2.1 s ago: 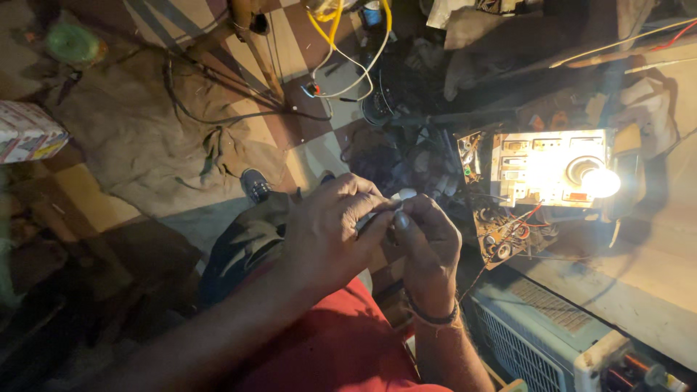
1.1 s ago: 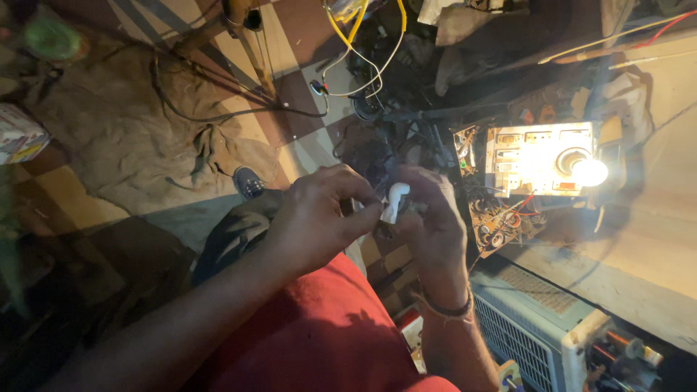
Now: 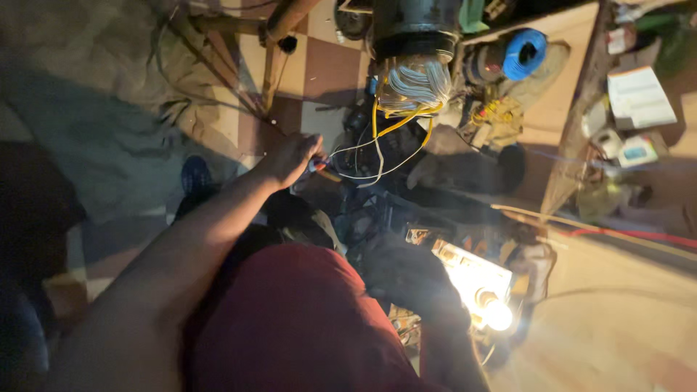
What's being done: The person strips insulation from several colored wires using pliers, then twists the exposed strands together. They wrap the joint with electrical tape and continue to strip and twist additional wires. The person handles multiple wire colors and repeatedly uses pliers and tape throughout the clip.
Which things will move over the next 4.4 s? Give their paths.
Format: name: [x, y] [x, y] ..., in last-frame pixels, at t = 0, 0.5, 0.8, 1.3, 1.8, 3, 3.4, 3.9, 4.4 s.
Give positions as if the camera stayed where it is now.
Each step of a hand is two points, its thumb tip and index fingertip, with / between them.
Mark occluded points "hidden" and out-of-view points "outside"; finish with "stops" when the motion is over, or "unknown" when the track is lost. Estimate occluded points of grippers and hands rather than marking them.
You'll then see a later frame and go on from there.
black insulating tape strip: hidden hidden hidden [328, 211] hidden hidden [257, 193] [288, 216] [299, 214]
cable end with red, blue and white spliced wires: [320, 164] [289, 236] [253, 226] [222, 190] [218, 185] [190, 193] [219, 202] [254, 220] [275, 228]
left hand: [322, 139]/[320, 158] [308, 238]/[298, 226] [270, 214]/[268, 211] [255, 199]/[235, 187] [230, 198]/[231, 154] [212, 207]/[167, 167] [228, 215]/[208, 181] [239, 230]/[237, 207] [266, 234]/[268, 211]
right hand: [374, 282]/[372, 267] [424, 284]/[414, 268] [346, 312]/[343, 300] [349, 227]/[334, 212] [485, 13]/[438, 38] [230, 151]/[215, 145] [256, 170]/[241, 158] [299, 190]/[301, 179] [302, 202]/[299, 224]

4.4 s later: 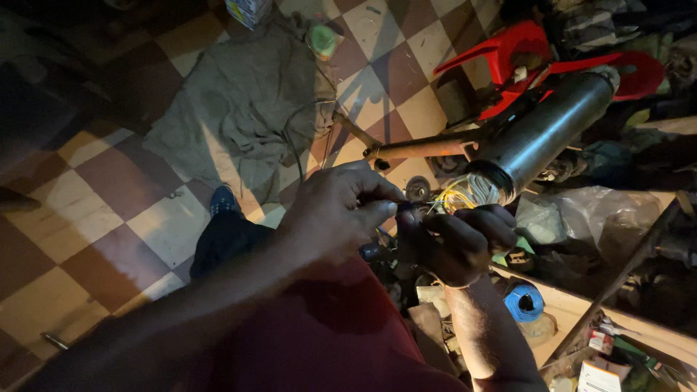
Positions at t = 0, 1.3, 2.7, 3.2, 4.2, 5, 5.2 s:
black insulating tape strip: [412, 213] hidden hidden hidden [385, 189] [378, 183] [381, 194]
cable end with red, blue and white spliced wires: [401, 206] [383, 171] [364, 145] [369, 187] [369, 190] [366, 193] [380, 209]
left hand: [390, 205]/[397, 198] [381, 174]/[385, 163] [357, 144]/[361, 136] [360, 192]/[363, 185] [385, 199]/[393, 188] [376, 207]/[377, 192] [366, 219]/[377, 209]
right hand: [411, 213]/[417, 213] [513, 169]/[519, 155] [465, 179]/[472, 147] [436, 204]/[438, 184] [399, 181]/[382, 159] [377, 171]/[372, 140] [386, 206]/[376, 172]

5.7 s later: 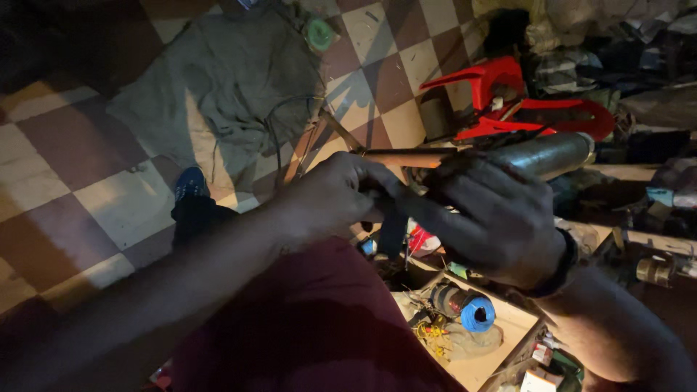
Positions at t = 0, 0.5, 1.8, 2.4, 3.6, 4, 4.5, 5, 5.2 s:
black insulating tape strip: [392, 231] [392, 140] [419, 183] [399, 177] [423, 167] [423, 203] [410, 224] [430, 185] [431, 173]
cable end with red, blue and white spliced wires: [387, 206] [395, 188] [413, 202] [400, 205] [407, 191] [402, 202] [405, 214] [412, 204] [419, 198]
left hand: [390, 211]/[407, 202] [409, 201]/[401, 179] [410, 213]/[415, 203] [392, 212]/[396, 198] [409, 207]/[404, 181] [386, 211]/[385, 195] [386, 216]/[397, 210] [405, 221]/[405, 198] [402, 218]/[417, 189]
right hand: [415, 207]/[405, 193] [409, 163]/[401, 160] [417, 166]/[421, 158] [423, 195]/[420, 152] [422, 170]/[434, 161] [422, 210]/[425, 164] [407, 246]/[412, 244] [431, 179]/[444, 170] [428, 178]/[438, 168]

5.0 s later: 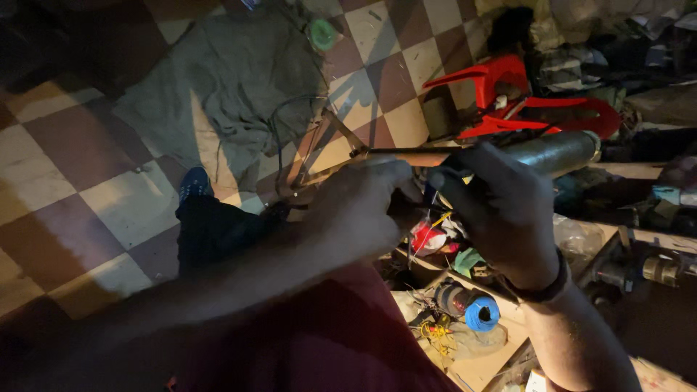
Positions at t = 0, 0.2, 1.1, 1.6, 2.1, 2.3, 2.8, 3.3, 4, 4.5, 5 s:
black insulating tape strip: [437, 185] [437, 173] [416, 224] [442, 170] [416, 216] [409, 226] [437, 177] [431, 213] [428, 179] [425, 211] [420, 208]
cable end with red, blue and white spliced wires: [418, 204] [426, 198] [407, 216] [425, 199] [404, 214] [400, 219] [416, 205] [411, 220] [413, 204] [410, 220] [407, 221]
left hand: [412, 220]/[412, 197] [409, 217]/[424, 189] [395, 218]/[406, 210] [406, 224]/[420, 196] [386, 225]/[401, 218] [393, 227]/[406, 220] [401, 221]/[412, 198] [392, 228]/[409, 217] [402, 222]/[413, 192] [389, 229]/[407, 221] [398, 232]/[401, 218]
right hand: [438, 179]/[450, 170] [434, 178]/[444, 168] [428, 232]/[428, 227] [428, 183]/[439, 183] [414, 220]/[418, 199] [415, 240]/[421, 230] [431, 185]/[437, 191] [424, 220]/[429, 197] [429, 184]/[430, 185] [421, 223]/[428, 195] [436, 207]/[438, 201]

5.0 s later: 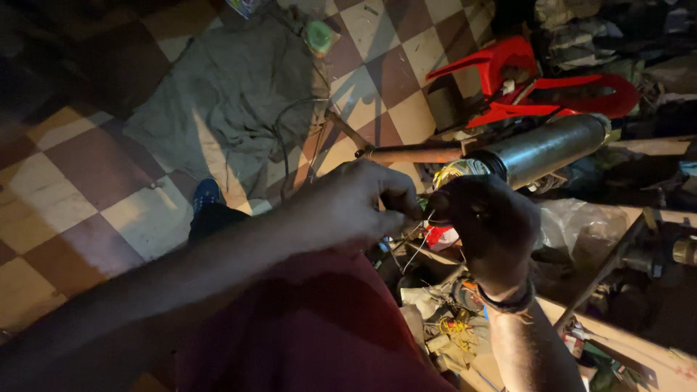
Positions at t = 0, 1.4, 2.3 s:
black insulating tape strip: [428, 204] [441, 170] [432, 195]
right hand: [445, 202]/[446, 195] [435, 191]/[431, 177] [439, 195]/[437, 185]

